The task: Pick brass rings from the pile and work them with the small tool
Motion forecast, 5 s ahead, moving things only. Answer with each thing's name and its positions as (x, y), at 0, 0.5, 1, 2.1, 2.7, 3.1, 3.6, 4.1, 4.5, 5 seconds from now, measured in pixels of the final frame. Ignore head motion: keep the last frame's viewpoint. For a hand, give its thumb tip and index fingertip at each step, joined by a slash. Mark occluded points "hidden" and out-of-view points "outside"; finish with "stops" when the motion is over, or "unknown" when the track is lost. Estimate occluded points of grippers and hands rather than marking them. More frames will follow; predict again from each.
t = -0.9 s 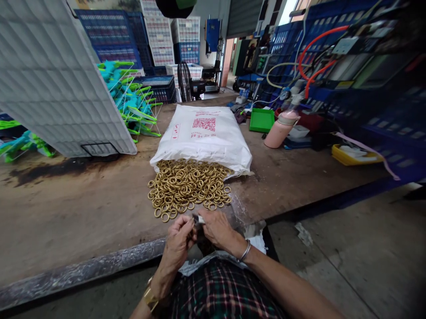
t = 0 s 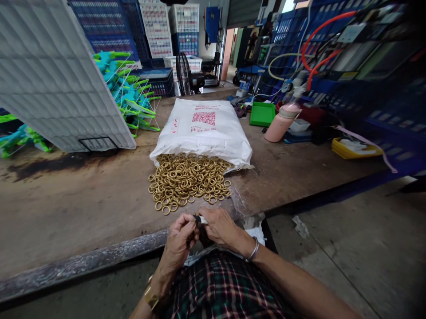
small knife with white handle: (202, 220) (225, 237) (244, 228) (229, 200) (218, 205) (221, 206) (212, 215) (214, 203) (213, 200) (215, 205)
handful of brass rings: (196, 226) (199, 256) (202, 248) hidden hidden hidden hidden hidden hidden hidden
brass ring: hidden hidden hidden (220, 202) (209, 213) (211, 212) (209, 215) (215, 219) hidden hidden
left hand: (196, 219)/(193, 225) (208, 242)/(206, 249) (210, 237)/(206, 235) (211, 210)/(211, 210) (210, 214)/(210, 221) (210, 213)/(209, 220) (209, 212)/(208, 220) (214, 219)/(215, 227) (199, 210)/(201, 211) (203, 205)/(201, 207)
right hand: (207, 223)/(200, 220) (229, 238)/(222, 236) (238, 224)/(234, 228) (222, 197)/(222, 198) (211, 207)/(215, 213) (215, 206)/(214, 212) (217, 220)/(210, 219) (218, 208)/(213, 204) (218, 204)/(212, 199) (207, 206)/(208, 212)

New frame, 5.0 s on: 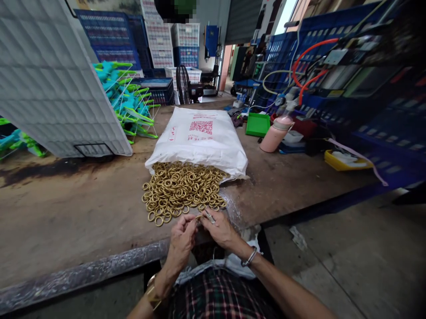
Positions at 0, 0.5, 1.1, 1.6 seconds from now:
small knife with white handle: (209, 216) (207, 216) (205, 223) (201, 224)
brass ring: (199, 216) (199, 220) (198, 221) (195, 224)
left hand: (196, 217)/(195, 218) (200, 220)/(200, 230) (196, 219)/(196, 227) (195, 220)/(195, 229)
right hand: (201, 217)/(202, 224) (200, 217)/(204, 225) (204, 224)/(201, 228) (205, 229)/(200, 228)

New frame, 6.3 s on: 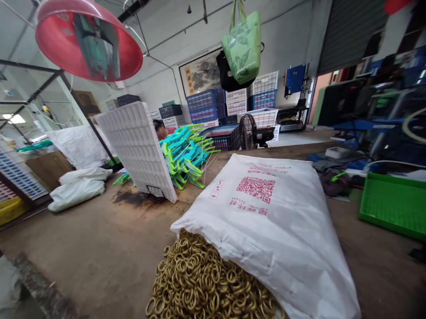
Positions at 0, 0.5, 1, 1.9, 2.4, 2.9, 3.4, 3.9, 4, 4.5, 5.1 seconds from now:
small knife with white handle: hidden hidden (199, 317) outside outside outside outside outside outside outside outside

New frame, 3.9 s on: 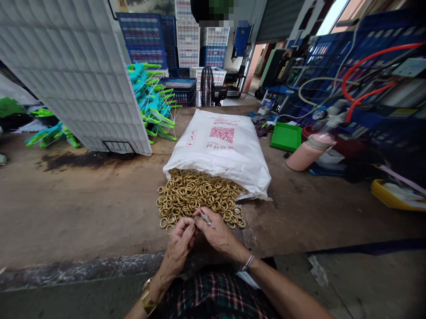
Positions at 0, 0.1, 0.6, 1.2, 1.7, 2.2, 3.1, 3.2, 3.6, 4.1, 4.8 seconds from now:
small knife with white handle: (205, 217) (206, 217) (208, 217) (199, 225) (200, 209) (201, 210) (195, 201) (200, 200) (210, 205) (207, 208) (207, 213)
handful of brass rings: hidden hidden hidden hidden (188, 248) (184, 246) (186, 246) (186, 244) (185, 230) (183, 230) hidden
brass ring: hidden hidden hidden hidden hidden hidden hidden hidden (199, 213) (196, 218) (197, 223)
left hand: (194, 223)/(195, 229) (195, 224)/(195, 230) (194, 225)/(195, 231) (193, 222)/(193, 231) (193, 230)/(197, 241) (188, 228)/(190, 238) (193, 229)/(192, 230) (192, 227)/(192, 228) (194, 220)/(194, 213) (196, 224)/(196, 219) (195, 221)/(197, 229)
right hand: (196, 217)/(193, 221) (195, 217)/(194, 222) (202, 217)/(200, 224) (204, 227)/(199, 227) (207, 212)/(199, 208) (208, 211)/(202, 208) (197, 201)/(194, 203) (200, 201)/(198, 204) (202, 211)/(200, 210) (199, 214)/(198, 216) (200, 214)/(200, 222)

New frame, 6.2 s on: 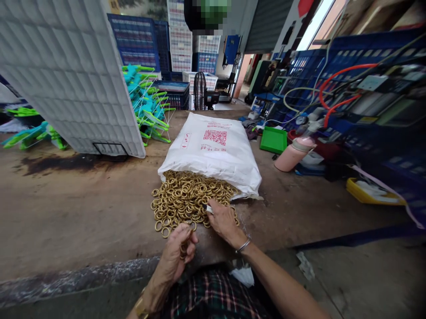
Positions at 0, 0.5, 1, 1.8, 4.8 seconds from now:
small knife with white handle: (208, 208) (209, 208) (209, 211) (204, 216) hidden
handful of brass rings: (184, 247) (188, 249) (188, 248) (184, 230) hidden
left hand: (191, 227)/(191, 234) (194, 230)/(192, 234) (195, 229)/(194, 228) (195, 219)/(195, 222) unknown
right hand: (210, 210)/(208, 208) (211, 211)/(208, 209) (209, 212)/(207, 215) (195, 214)/(198, 222) unknown

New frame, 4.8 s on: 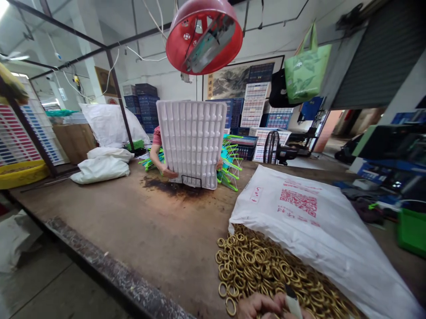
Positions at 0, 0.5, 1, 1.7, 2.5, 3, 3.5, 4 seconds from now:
small knife with white handle: hidden hidden (290, 314) (276, 317) (281, 316) (280, 271) (295, 284) (293, 308)
brass ring: hidden (274, 312) (275, 318) (272, 312) outside hidden hidden hidden

